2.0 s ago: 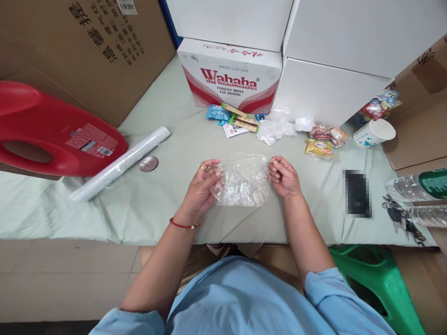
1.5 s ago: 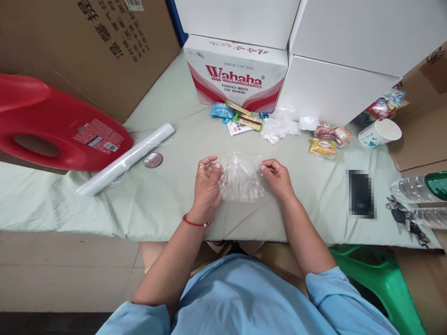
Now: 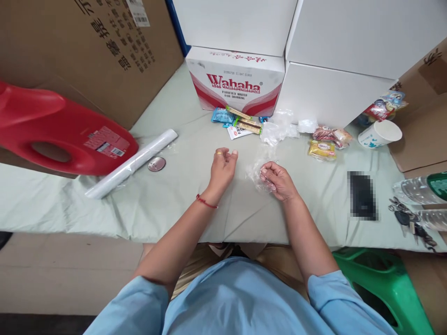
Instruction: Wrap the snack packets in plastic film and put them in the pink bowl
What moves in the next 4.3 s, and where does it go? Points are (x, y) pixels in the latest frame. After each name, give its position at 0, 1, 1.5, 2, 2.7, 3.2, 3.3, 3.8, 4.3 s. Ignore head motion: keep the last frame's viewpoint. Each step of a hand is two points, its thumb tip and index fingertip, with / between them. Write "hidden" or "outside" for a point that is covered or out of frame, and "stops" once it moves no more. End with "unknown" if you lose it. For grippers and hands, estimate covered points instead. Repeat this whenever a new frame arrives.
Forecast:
clear plastic film sheet: (260, 171) (227, 160) (248, 180) (245, 177) (251, 181) (234, 190) (232, 192) (242, 195) (242, 195)
left hand: (236, 151)/(231, 152) (189, 166)/(189, 172) (205, 185)/(208, 186) (207, 193)/(212, 181) (217, 193)/(219, 179) (198, 187)/(200, 176) (199, 179)/(202, 170) (214, 182)/(216, 168) (215, 182)/(216, 168)
right hand: (262, 169)/(264, 173) (258, 170)/(263, 175) (282, 205)/(284, 205) (269, 172)/(272, 172) (291, 183)/(293, 179) (280, 226)/(268, 218) (279, 219)/(267, 209) (294, 212)/(287, 207) (247, 120)/(246, 115)

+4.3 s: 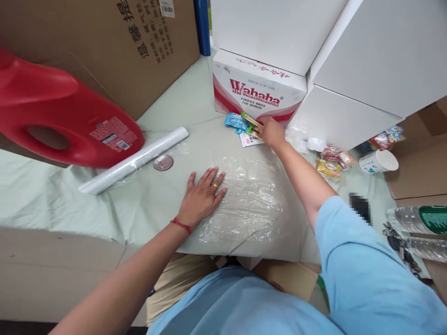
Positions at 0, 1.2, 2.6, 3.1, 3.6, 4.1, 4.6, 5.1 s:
clear plastic film sheet: (244, 203) (244, 203) (244, 203) (244, 203) (244, 203) (249, 202) (247, 185) (234, 181)
green and yellow snack packets: (252, 125) (261, 127) (240, 188) (244, 186) (242, 192) (248, 193) (248, 193) (239, 191)
left hand: (224, 189)/(226, 174) (223, 189)/(226, 174) (224, 188)/(224, 171) (225, 189)/(224, 170) (224, 188)/(224, 170) (215, 227)/(223, 205) (212, 184)/(210, 187) (206, 170)/(204, 174)
right hand: (262, 130)/(259, 125) (265, 135)/(269, 126) (244, 197)/(243, 183) (248, 193)/(249, 183) (245, 199)/(245, 185) (276, 244)/(271, 228) (278, 189)/(273, 190) (251, 191)/(242, 188)

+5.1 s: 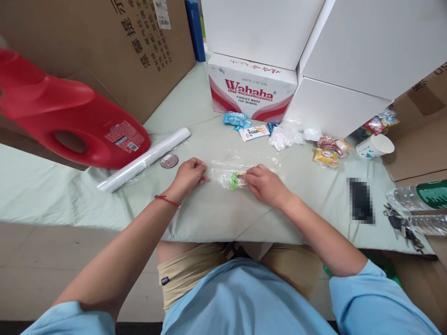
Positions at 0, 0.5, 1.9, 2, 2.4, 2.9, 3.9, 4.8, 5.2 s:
clear plastic film sheet: (236, 175) (246, 172) (242, 172) (242, 172) (245, 172) (245, 171) (242, 172) (241, 175) (245, 183)
green and yellow snack packets: (240, 181) (242, 181) (240, 180) (239, 180) (239, 180) (239, 180) (253, 182) (237, 179) (240, 185)
left hand: (209, 164)/(207, 168) (235, 178)/(224, 181) (207, 184)/(205, 185) (204, 181)/(203, 182) (226, 174)/(221, 169) (210, 176)/(213, 174) (247, 187)/(248, 175) (240, 183)/(243, 181) (226, 178)/(237, 175)
right hand: (251, 179)/(244, 178) (246, 185)/(236, 179) (243, 186)/(233, 176) (243, 186)/(233, 176) (243, 186)/(234, 176) (243, 186)/(233, 176) (249, 159)/(249, 147) (251, 188)/(248, 190) (252, 187)/(243, 185)

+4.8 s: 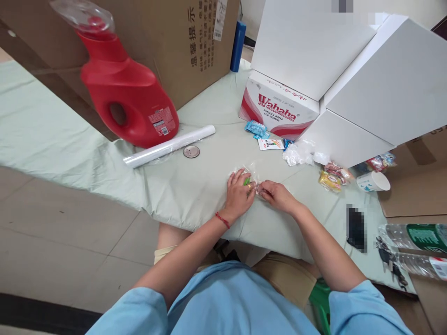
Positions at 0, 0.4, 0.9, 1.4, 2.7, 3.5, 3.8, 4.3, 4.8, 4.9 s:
clear plastic film sheet: (251, 181) (254, 189) (259, 187) (268, 188) (265, 192) (256, 188) (255, 186) (262, 183) (279, 197) (306, 193)
green and yellow snack packets: (250, 182) (252, 189) (257, 187) (264, 187) (262, 191) (255, 187) (255, 186) (262, 183) (279, 197) (306, 193)
left hand: (253, 187)/(255, 186) (241, 179)/(251, 179) (240, 181)/(235, 171) (262, 194)/(259, 188) (261, 205)/(267, 190) (251, 209)/(258, 185) (244, 203)/(245, 185) (249, 196)/(247, 185) (257, 200)/(255, 191) (257, 200)/(255, 191)
right hand: (262, 193)/(259, 194) (262, 193)/(253, 189) (256, 202)/(251, 190) (260, 205)/(255, 204) (277, 188)/(278, 191) (258, 199)/(254, 185) (261, 197)/(254, 186) (269, 191)/(262, 180) (287, 196)/(284, 185) (310, 190)/(306, 181)

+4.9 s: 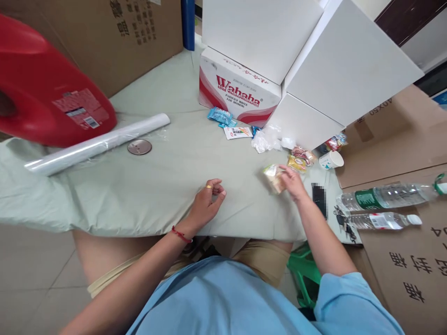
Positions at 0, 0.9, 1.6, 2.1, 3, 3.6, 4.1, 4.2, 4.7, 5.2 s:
clear plastic film sheet: (275, 178) (292, 170) stops
green and yellow snack packets: (275, 178) (292, 170) stops
clear plastic film sheet: hidden hidden (261, 142) (256, 163) (243, 169) (246, 165) (241, 168) (238, 165) (246, 169) (244, 167)
left hand: (224, 192)/(222, 183) (225, 194)/(225, 186) (221, 196)/(228, 190) (226, 174)/(229, 174) (239, 172)/(240, 173) (237, 162)/(232, 164) (235, 160)/(228, 162) (235, 159)/(228, 162) (225, 151)/(222, 160) (236, 164)/(236, 168)
right hand: (277, 174)/(275, 167) (291, 180)/(289, 173) (264, 144)/(265, 140) (260, 161)/(259, 160) (249, 168)/(250, 164) (257, 166)/(259, 164) (243, 174)/(248, 165) (242, 173)/(244, 169) (262, 164)/(263, 166) (258, 170)/(258, 172)

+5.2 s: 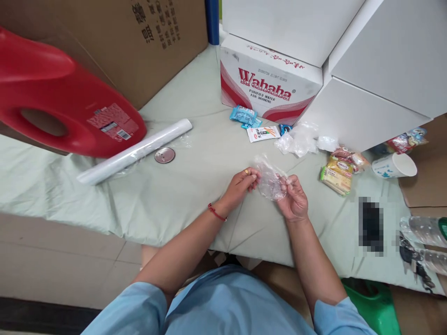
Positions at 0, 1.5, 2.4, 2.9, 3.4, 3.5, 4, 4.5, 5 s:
clear plastic film sheet: (269, 180) (263, 186) (258, 176) (260, 171) (252, 179) (250, 184) (249, 202) (260, 207) (249, 204)
left hand: (260, 176)/(260, 179) (259, 183)/(263, 181) (235, 158)/(238, 158) (228, 162)/(228, 160) (225, 166)/(220, 170) (219, 178)/(214, 177) (218, 172)/(222, 176) (243, 183)/(244, 182) (222, 174)/(222, 180)
right hand: (287, 186)/(287, 185) (270, 184)/(271, 178) (280, 179)/(279, 179) (285, 177)/(284, 178) (286, 177)/(285, 180) (285, 179)/(285, 180) (283, 196)/(282, 196) (292, 208)/(290, 208) (283, 226)/(284, 209)

